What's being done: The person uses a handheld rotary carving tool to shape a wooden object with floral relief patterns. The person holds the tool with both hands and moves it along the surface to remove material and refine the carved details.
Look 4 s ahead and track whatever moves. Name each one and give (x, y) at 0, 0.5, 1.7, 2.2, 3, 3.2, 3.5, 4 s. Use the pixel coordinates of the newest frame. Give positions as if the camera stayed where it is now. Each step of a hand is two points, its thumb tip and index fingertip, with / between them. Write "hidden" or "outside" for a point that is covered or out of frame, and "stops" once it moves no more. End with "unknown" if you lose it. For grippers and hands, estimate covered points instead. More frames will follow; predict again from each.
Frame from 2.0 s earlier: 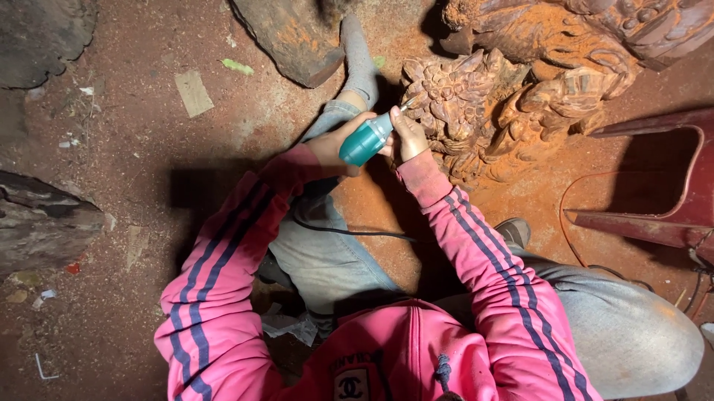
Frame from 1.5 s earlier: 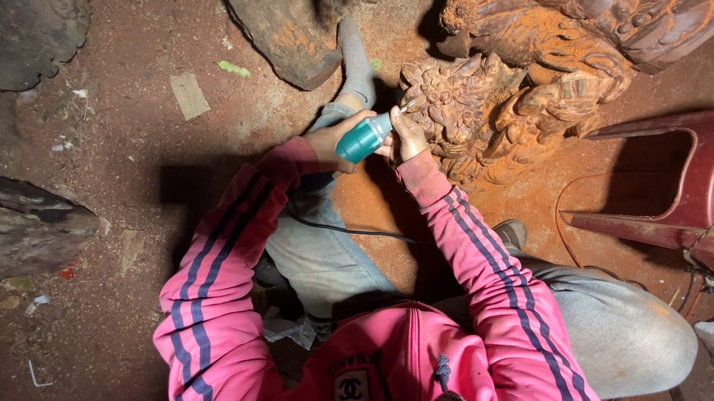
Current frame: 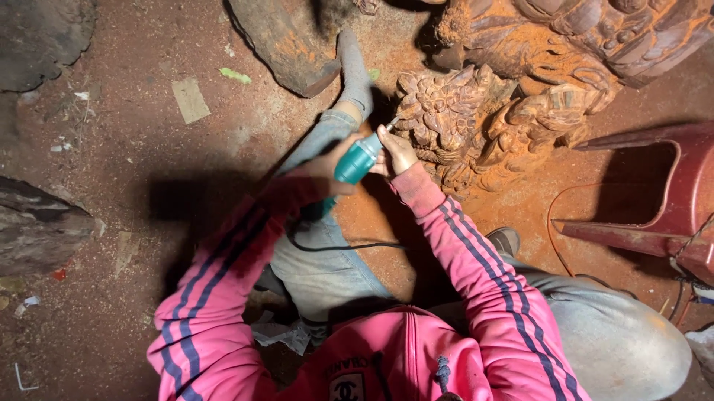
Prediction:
teal rotary carving tool: (355, 164) (389, 186) (381, 187) (383, 192) (395, 189) (393, 191) (393, 185) (394, 180)
left hand: (363, 196)/(370, 133) (412, 192)/(389, 135) (401, 195)/(383, 143) (405, 203)/(377, 154) (419, 197)/(389, 150) (414, 194)/(384, 150) (418, 197)/(388, 148) (418, 192)/(387, 143)
right hand: (384, 128)/(375, 141) (404, 128)/(398, 144) (395, 133)/(393, 155) (386, 142)/(387, 163) (397, 137)/(402, 158) (389, 140)/(399, 162) (394, 131)/(400, 154) (395, 124)/(401, 150)

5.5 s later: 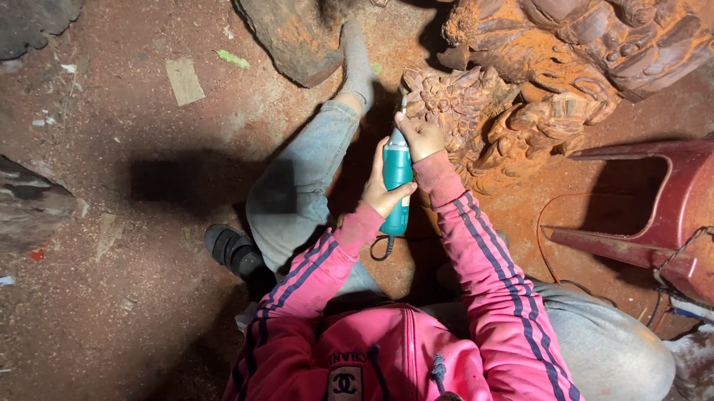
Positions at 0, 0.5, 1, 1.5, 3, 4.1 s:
teal rotary carving tool: (397, 175) (374, 159) (377, 158) (380, 162) (378, 156) (388, 165)
left hand: (423, 181)/(389, 132) (386, 183)/(386, 122) (385, 179)/(385, 123) (393, 180)/(385, 128) (386, 172)/(382, 126) (403, 178)/(388, 126)

